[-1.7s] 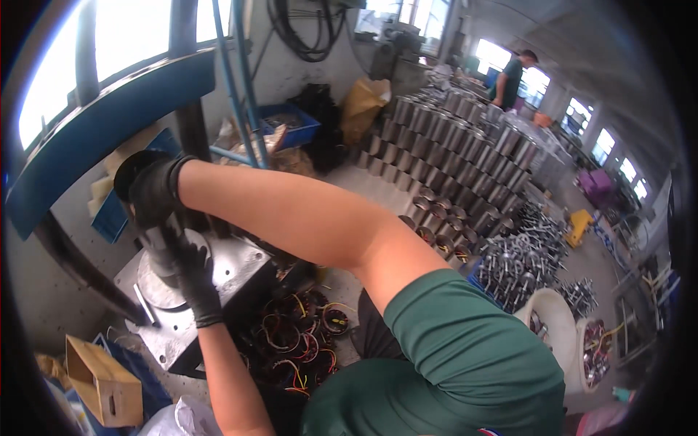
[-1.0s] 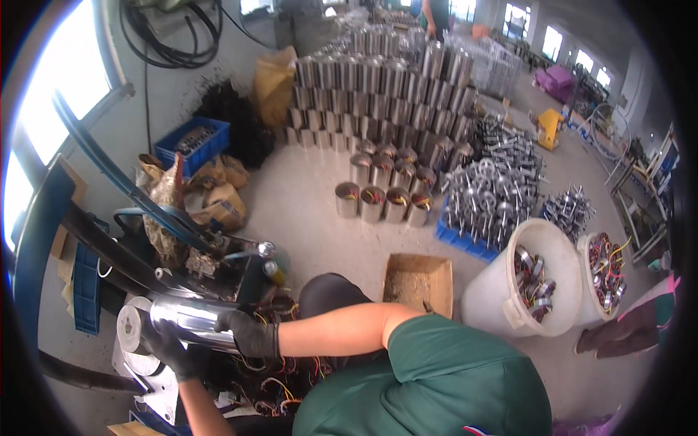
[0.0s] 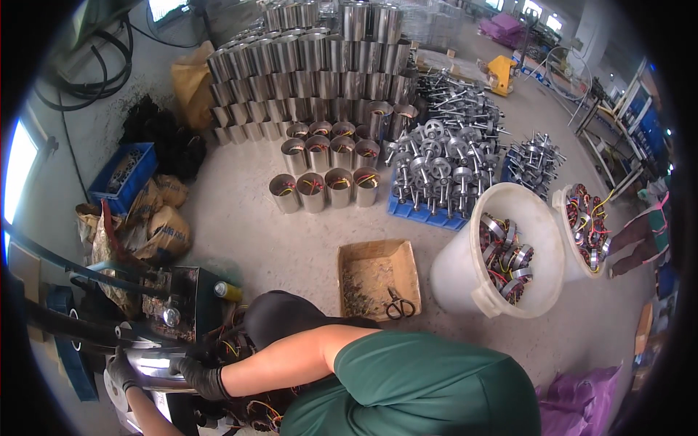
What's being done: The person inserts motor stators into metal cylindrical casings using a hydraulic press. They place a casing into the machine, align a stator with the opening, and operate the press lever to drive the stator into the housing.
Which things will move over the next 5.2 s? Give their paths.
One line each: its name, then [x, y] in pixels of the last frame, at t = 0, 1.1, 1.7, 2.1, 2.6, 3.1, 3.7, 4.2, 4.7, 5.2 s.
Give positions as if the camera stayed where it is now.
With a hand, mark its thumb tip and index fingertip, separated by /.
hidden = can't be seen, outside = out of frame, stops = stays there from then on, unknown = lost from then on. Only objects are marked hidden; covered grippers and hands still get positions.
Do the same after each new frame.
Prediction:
shiny steel cylindrical casing: [170, 371] [139, 382] [161, 392] [167, 395] [207, 323] [305, 265] [305, 263] [348, 174] [360, 165] [308, 208]
dull gray steel guide sleeve: [133, 365] [149, 355] [152, 353] [160, 354] [161, 359] [153, 382] [152, 373] [154, 375] [153, 379] [160, 351]
left hand: [115, 343]/[121, 353] [124, 340]/[126, 345] [121, 330]/[125, 344] [124, 329]/[127, 343] [121, 352]/[119, 348] [110, 356]/[114, 368] [110, 350]/[115, 357] [111, 358]/[115, 364] [112, 355]/[115, 362] [117, 345]/[116, 347]
right hand: [170, 366]/[175, 373] [188, 370]/[188, 373] [204, 352]/[203, 356] [210, 357]/[205, 360] [228, 297]/[223, 297] [313, 279]/[314, 281] [324, 276]/[321, 274] [348, 171]/[346, 166] [360, 156]/[360, 151] [210, 350]/[197, 331]

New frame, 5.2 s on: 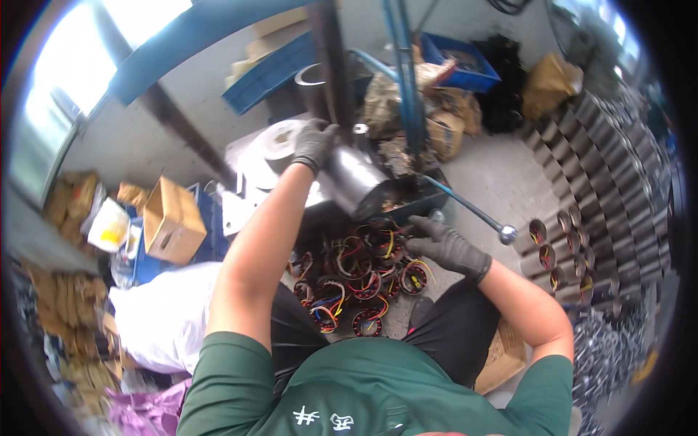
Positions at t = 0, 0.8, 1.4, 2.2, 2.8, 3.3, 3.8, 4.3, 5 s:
dull gray steel guide sleeve: [351, 181] [329, 162] [284, 118] [266, 129] stops
ring-shaped motor stator with colored wires: hidden hidden hidden [358, 264] [353, 229] [351, 193] [334, 188] [333, 184] [277, 185]
left hand: [328, 131]/[320, 129] [313, 158]/[335, 157] [296, 139]/[311, 134] [256, 159]/[270, 158] [283, 175]/[294, 175] [334, 211]/[337, 189] [313, 202]/[309, 177] [319, 206]/[307, 175] [267, 189]/[268, 177]
right hand: [408, 246]/[409, 220] [322, 185]/[326, 166] [296, 117]/[296, 116] [347, 279]/[347, 271] [366, 201]/[353, 199] [386, 169]/[367, 162] [362, 178]/[359, 159] [349, 192]/[362, 162] [371, 170]/[378, 158]

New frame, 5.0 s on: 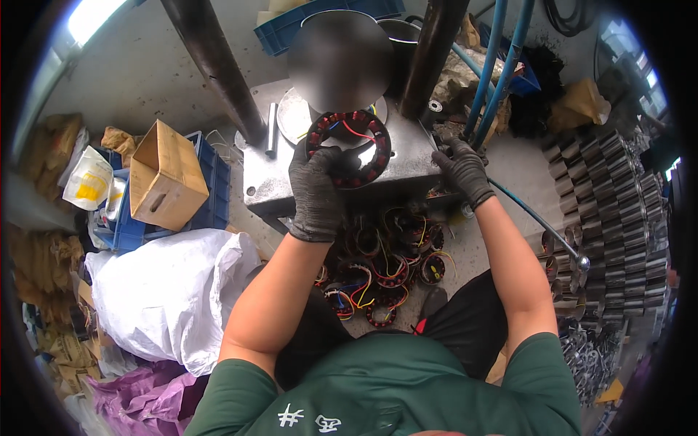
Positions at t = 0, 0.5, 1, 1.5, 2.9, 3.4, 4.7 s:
ring-shaped motor stator with colored wires: [348, 148] [355, 157] [396, 200] [406, 210] [408, 223] [400, 213] [396, 201]
thin metal pick rod: hidden [456, 160] [490, 192] [475, 200] [470, 206] [486, 213] [442, 229]
left hand: [335, 150]/[337, 135] [339, 155]/[341, 131] [395, 192]/[390, 165] [405, 202]/[406, 176] [411, 220]/[416, 192] [403, 207]/[402, 182] [398, 199]/[395, 172]
right hand: [438, 153]/[443, 142] [455, 164]/[446, 139] [521, 192]/[499, 177] [472, 198]/[464, 193] [449, 205]/[445, 199] [464, 207]/[460, 197] [430, 216]/[425, 201]

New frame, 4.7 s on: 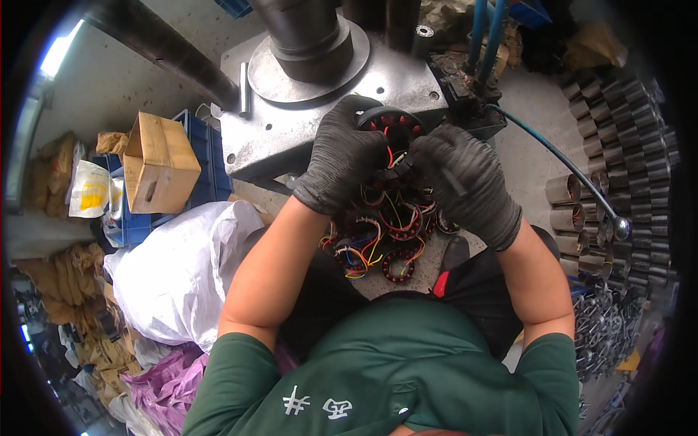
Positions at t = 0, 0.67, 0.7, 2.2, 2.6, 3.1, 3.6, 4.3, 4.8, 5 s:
ring-shaped motor stator with colored wires: [388, 144] [387, 142] [387, 142] [385, 138] [366, 110] [393, 105] [409, 106] [380, 99] stops
thin metal pick rod: [445, 174] [483, 149] [481, 148] [480, 157] [481, 132] [469, 137] [480, 122] [482, 99] [452, 162] [455, 165]
left hand: [389, 141]/[383, 110] [374, 130]/[379, 100] [375, 130]/[379, 100] [389, 133]/[377, 104] [351, 114]/[356, 74] [380, 105]/[377, 73] [351, 84]/[391, 93] [382, 116]/[392, 112] [379, 112]/[385, 106] [381, 111]/[385, 100]
right hand: [429, 159]/[419, 141] [454, 140]/[448, 130] [454, 140]/[447, 129] [446, 143]/[441, 128] [457, 120]/[444, 101] [432, 128]/[435, 107] [447, 106]/[446, 96] [489, 106]/[472, 82] [444, 156]/[438, 151] [439, 155]/[434, 149]

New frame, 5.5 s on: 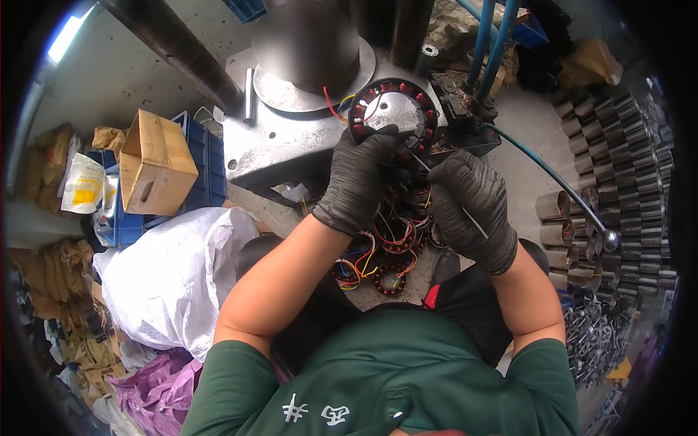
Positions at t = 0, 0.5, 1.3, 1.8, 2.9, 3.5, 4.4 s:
ring-shaped motor stator with colored wires: [393, 119] [381, 116] [361, 116] [426, 130] [430, 164] [444, 142] outside
thin metal pick rod: [449, 194] [487, 127] hidden hidden hidden hidden hidden
left hand: [393, 141]/[398, 127] [382, 129]/[391, 120] [361, 139]/[351, 116] [437, 198]/[412, 115] [427, 157]/[424, 119] [437, 208]/[446, 145] outside
right hand: [439, 189]/[435, 176] [481, 128]/[480, 114] [404, 127]/[419, 94] [403, 180]/[473, 88] [469, 137]/[420, 134] [488, 152]/[429, 127] [425, 190]/[390, 172]

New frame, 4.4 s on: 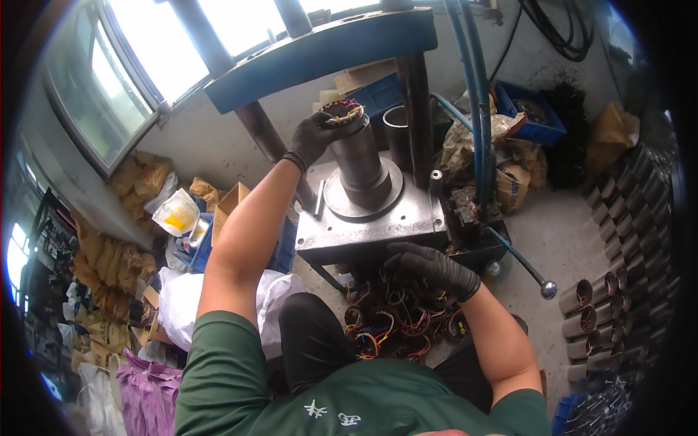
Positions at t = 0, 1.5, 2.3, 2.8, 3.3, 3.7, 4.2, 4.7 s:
shiny steel cylindrical casing: hidden hidden hidden [292, 382] [304, 363] [306, 308] [280, 156] [300, 113]
blue press lever with chrome ball knob: [519, 258] [519, 258] [519, 258] [519, 258] [519, 258] [521, 225] [510, 202] [517, 199]
left hand: [346, 130]/[335, 123] [350, 139]/[341, 131] [299, 256]/[302, 252] [305, 380]/[290, 383] [314, 375]/[307, 372] [304, 312]/[295, 316] [244, 174]/[246, 176] [272, 116]/[272, 122]
right hand: [404, 263]/[389, 255] [396, 296]/[397, 275] [482, 287]/[479, 283] [500, 271]/[496, 264] [558, 312]/[567, 292] [557, 211]/[570, 191] [533, 157]/[561, 138] [533, 162]/[548, 138]

